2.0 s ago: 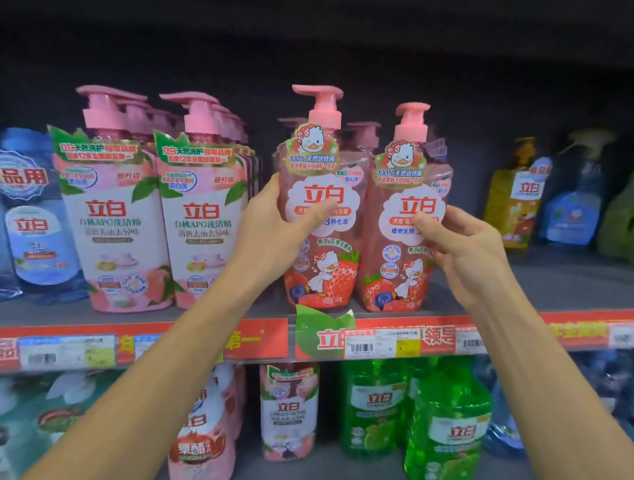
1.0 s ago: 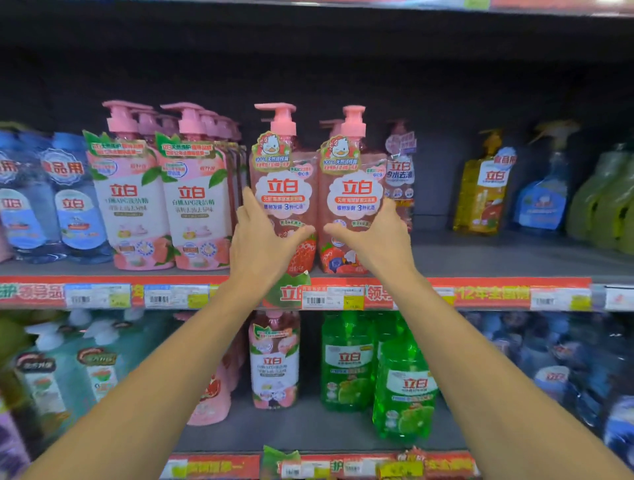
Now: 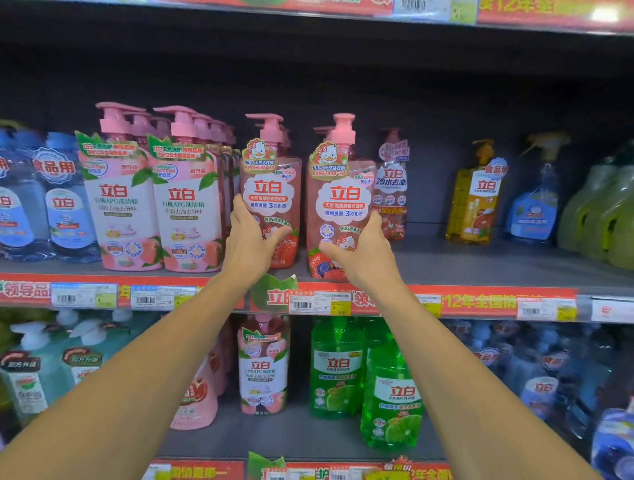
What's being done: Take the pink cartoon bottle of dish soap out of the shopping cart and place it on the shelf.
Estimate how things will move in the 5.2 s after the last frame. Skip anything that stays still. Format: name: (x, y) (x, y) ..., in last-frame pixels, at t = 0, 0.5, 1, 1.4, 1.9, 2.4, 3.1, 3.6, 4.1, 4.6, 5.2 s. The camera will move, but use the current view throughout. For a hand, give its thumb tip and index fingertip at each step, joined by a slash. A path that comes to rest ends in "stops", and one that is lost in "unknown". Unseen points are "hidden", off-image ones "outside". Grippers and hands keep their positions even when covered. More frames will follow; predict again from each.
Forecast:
pink cartoon duck dish soap bottle: (339, 203) (339, 202) (339, 203) (340, 203) (333, 197) (327, 194) (326, 210) stops
left hand: (291, 225)/(243, 195) (282, 224)/(242, 202) (287, 249)/(266, 247) (288, 272)/(260, 261) (285, 269)/(260, 258) (284, 269)/(256, 245) (279, 307)/(257, 261) outside outside outside outside
right hand: (320, 244)/(357, 215) (325, 253)/(357, 224) (322, 255)/(362, 222) (322, 245)/(361, 221) (316, 245)/(352, 220) (315, 239)/(360, 212) (311, 312)/(341, 272) outside outside unknown

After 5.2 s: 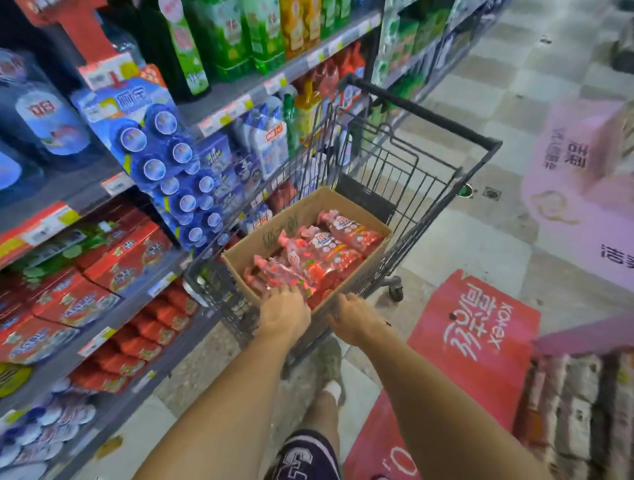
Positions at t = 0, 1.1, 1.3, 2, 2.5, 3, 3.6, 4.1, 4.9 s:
pink cartoon duck dish soap bottle: (282, 278) (288, 280) (289, 284) (287, 266) (262, 245) (103, 396) hidden hidden hidden
pink cartoon duck dish soap bottle: (305, 261) (301, 256) (301, 259) (307, 240) (287, 199) (158, 292) outside hidden hidden
left hand: (304, 301)/(289, 288) (296, 266)/(259, 275) (298, 266)/(263, 282) (298, 255)/(267, 259) (266, 238)/(238, 239) (102, 394)/(48, 417) unknown
right hand: (328, 311)/(337, 299) (297, 263)/(312, 241) (298, 266)/(311, 243) (307, 243)/(307, 234) (297, 189)/(279, 204) (175, 302)/(144, 280) outside unknown

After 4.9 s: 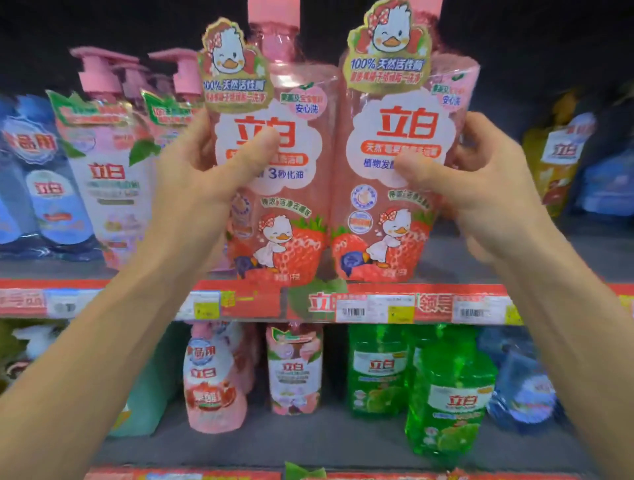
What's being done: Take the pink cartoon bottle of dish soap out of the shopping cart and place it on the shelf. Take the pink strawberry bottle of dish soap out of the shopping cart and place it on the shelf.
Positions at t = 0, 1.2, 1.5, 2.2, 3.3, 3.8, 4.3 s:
pink cartoon duck dish soap bottle: (275, 158) (294, 177) (292, 175) (291, 176) (296, 191) stops
pink cartoon duck dish soap bottle: (396, 148) (392, 175) (396, 180) (393, 181) (383, 186) (382, 208) (382, 208)
left hand: (271, 135)/(261, 111) (298, 152)/(285, 147) (322, 178)/(268, 161) (341, 216)/(256, 167) (302, 307)/(259, 250) (373, 408)/(352, 338) outside
right hand: (396, 164)/(415, 128) (391, 191)/(406, 161) (382, 184)/(395, 161) (355, 219)/(412, 175) (362, 241)/(430, 195) (442, 438)/(478, 353) outside

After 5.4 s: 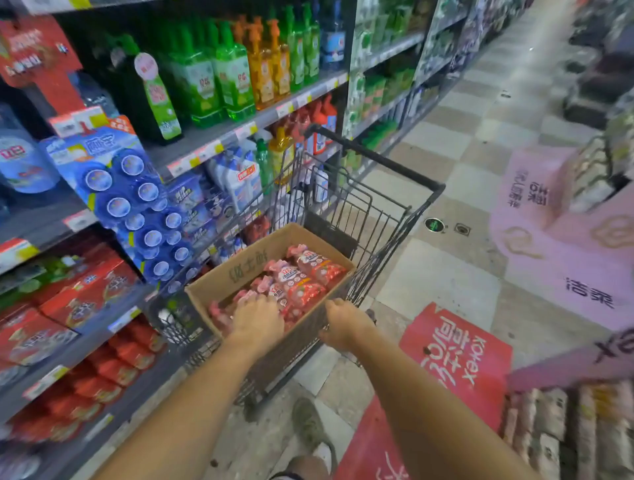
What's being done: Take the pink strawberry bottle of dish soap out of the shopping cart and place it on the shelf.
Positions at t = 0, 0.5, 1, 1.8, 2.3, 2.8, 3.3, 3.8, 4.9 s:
pink tapered fruit-label dish soap bottle: (295, 283) (295, 283) (295, 283) (289, 288) (284, 297) (221, 308) outside hidden hidden
pink tapered fruit-label dish soap bottle: (318, 265) (318, 265) (318, 265) (310, 273) (303, 271) (250, 272) (54, 292) outside outside
left hand: (277, 314)/(268, 304) (293, 268)/(283, 259) (295, 273)/(284, 270) (298, 276)/(280, 286) (292, 288)/(277, 294) (237, 303)/(210, 307) (10, 403)/outside unknown
right hand: (317, 330)/(324, 307) (323, 286)/(323, 274) (315, 271)/(319, 263) (297, 270)/(320, 262) (301, 269)/(303, 262) (261, 276)/(255, 258) (87, 312)/(55, 271) outside outside

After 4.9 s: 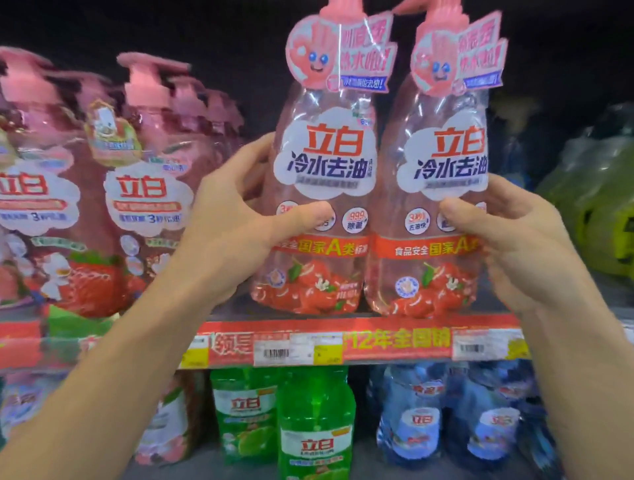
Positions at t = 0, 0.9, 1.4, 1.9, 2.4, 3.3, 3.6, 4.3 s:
pink tapered fruit-label dish soap bottle: (319, 168) (306, 183) (305, 183) (304, 184) (306, 182) (311, 174) stops
pink tapered fruit-label dish soap bottle: (434, 170) (404, 184) (411, 186) stops
left hand: (336, 214)/(299, 138) (316, 225)/(277, 163) (313, 223)/(260, 182) (349, 270)/(251, 189) (343, 253)/(261, 183) (335, 229)/(279, 179) (331, 226)/(279, 178) (327, 247)/(294, 233)
right hand: (450, 205)/(439, 174) (415, 218)/(423, 183) (396, 230)/(418, 193) (363, 267)/(443, 217) (369, 264)/(441, 216) (370, 263)/(437, 215) (372, 265)/(434, 212) (373, 272)/(435, 217)

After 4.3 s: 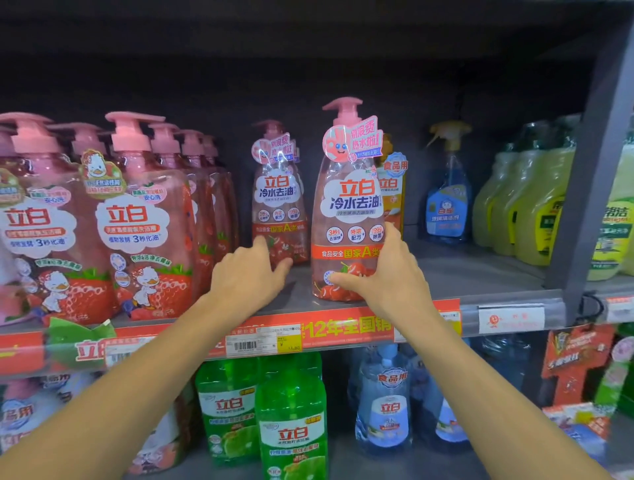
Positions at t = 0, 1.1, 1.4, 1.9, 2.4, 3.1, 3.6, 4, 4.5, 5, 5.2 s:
pink tapered fruit-label dish soap bottle: (349, 205) (338, 196) (334, 194) (334, 194) (332, 198) (332, 198) hidden hidden hidden hidden hidden
left hand: (290, 256)/(262, 247) (299, 286)/(275, 292) (299, 285)/(276, 293) (300, 283)/(275, 296) (310, 291)/(274, 296) outside outside unknown
right hand: (325, 275)/(377, 226) (323, 250)/(365, 218) (324, 245)/(363, 212) (328, 250)/(362, 214) (333, 274)/(358, 275) outside unknown

